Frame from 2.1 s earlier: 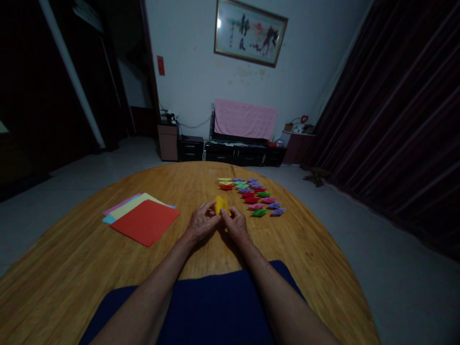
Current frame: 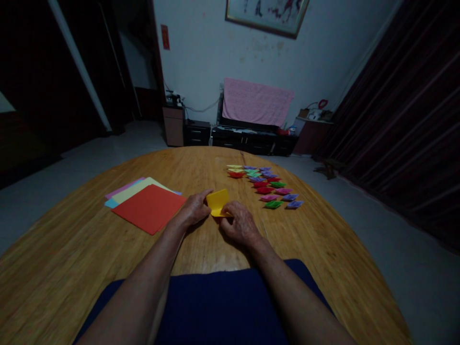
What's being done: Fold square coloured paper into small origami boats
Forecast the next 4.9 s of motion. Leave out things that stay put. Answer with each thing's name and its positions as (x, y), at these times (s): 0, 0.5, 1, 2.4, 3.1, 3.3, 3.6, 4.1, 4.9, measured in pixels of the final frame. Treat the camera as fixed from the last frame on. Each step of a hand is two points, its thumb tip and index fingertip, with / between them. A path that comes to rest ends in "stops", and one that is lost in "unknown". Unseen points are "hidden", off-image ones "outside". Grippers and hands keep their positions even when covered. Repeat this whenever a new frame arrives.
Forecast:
right hand: (223, 217)/(222, 216) (223, 217)/(220, 219) (224, 216)/(223, 220) (224, 210)/(226, 212) (224, 209)/(226, 213) (229, 211)/(228, 216) stops

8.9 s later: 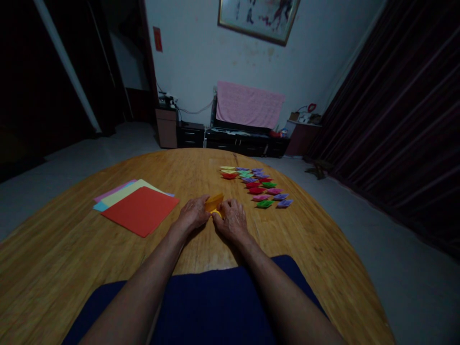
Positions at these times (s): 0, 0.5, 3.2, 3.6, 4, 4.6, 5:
yellow origami paper: (214, 203) (212, 203) (219, 211) stops
left hand: (208, 213)/(210, 197) (207, 212)/(203, 191) unknown
right hand: (216, 214)/(219, 211) (225, 216)/(217, 212) (224, 219)/(218, 218) (224, 220)/(217, 220) (224, 220)/(217, 220) (217, 220)/(219, 219) (217, 220)/(219, 217)

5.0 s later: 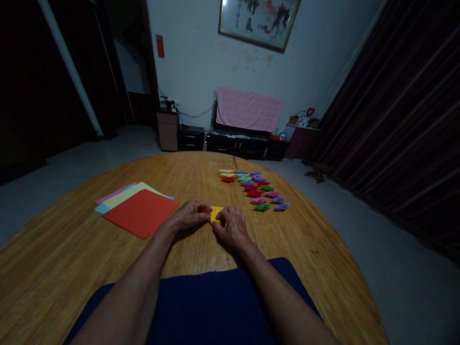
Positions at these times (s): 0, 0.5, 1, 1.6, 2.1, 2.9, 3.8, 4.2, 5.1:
left hand: (208, 217)/(212, 215) (210, 212)/(215, 203) (212, 212)/(220, 202) (212, 211)/(218, 201) (212, 212)/(217, 201) (212, 211)/(214, 200) (211, 210)/(208, 195) (204, 205)/(198, 191) (209, 212)/(204, 195)
right hand: (215, 222)/(217, 219) (217, 222)/(217, 221) (218, 222)/(217, 220) (218, 222)/(216, 221) (217, 223)/(213, 220) (224, 225)/(213, 220) stops

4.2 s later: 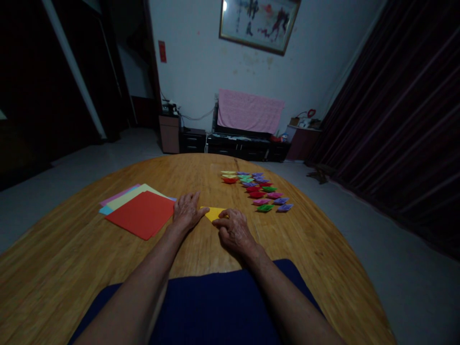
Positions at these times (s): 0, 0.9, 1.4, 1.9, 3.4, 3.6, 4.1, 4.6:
left hand: (207, 207)/(200, 192) (211, 213)/(206, 197) (211, 215)/(205, 200) (203, 210)/(203, 200) (212, 221)/(216, 214) (207, 215)/(214, 214) (212, 214)/(215, 216) (217, 218)/(213, 218)
right hand: (223, 227)/(212, 225) (223, 226)/(213, 225) (222, 228)/(212, 226) (222, 225)/(215, 215) (222, 220)/(223, 219) (221, 222)/(218, 221) (223, 217)/(217, 217) (222, 215)/(217, 215)

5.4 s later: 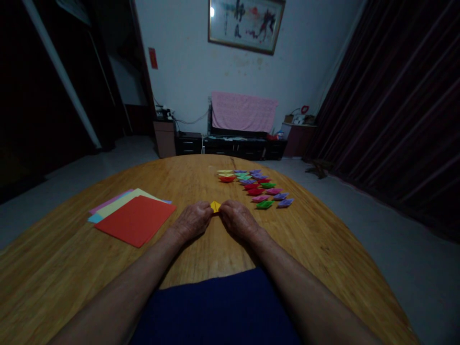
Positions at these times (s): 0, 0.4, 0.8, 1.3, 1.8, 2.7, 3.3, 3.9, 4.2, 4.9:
left hand: (210, 214)/(210, 218) (209, 212)/(207, 218) (207, 213)/(209, 217) (210, 214)/(209, 219) (206, 215)/(209, 217) (204, 212)/(208, 213) (205, 209)/(204, 213) (211, 210)/(207, 214) (208, 211)/(205, 214) (189, 208)/(188, 212)

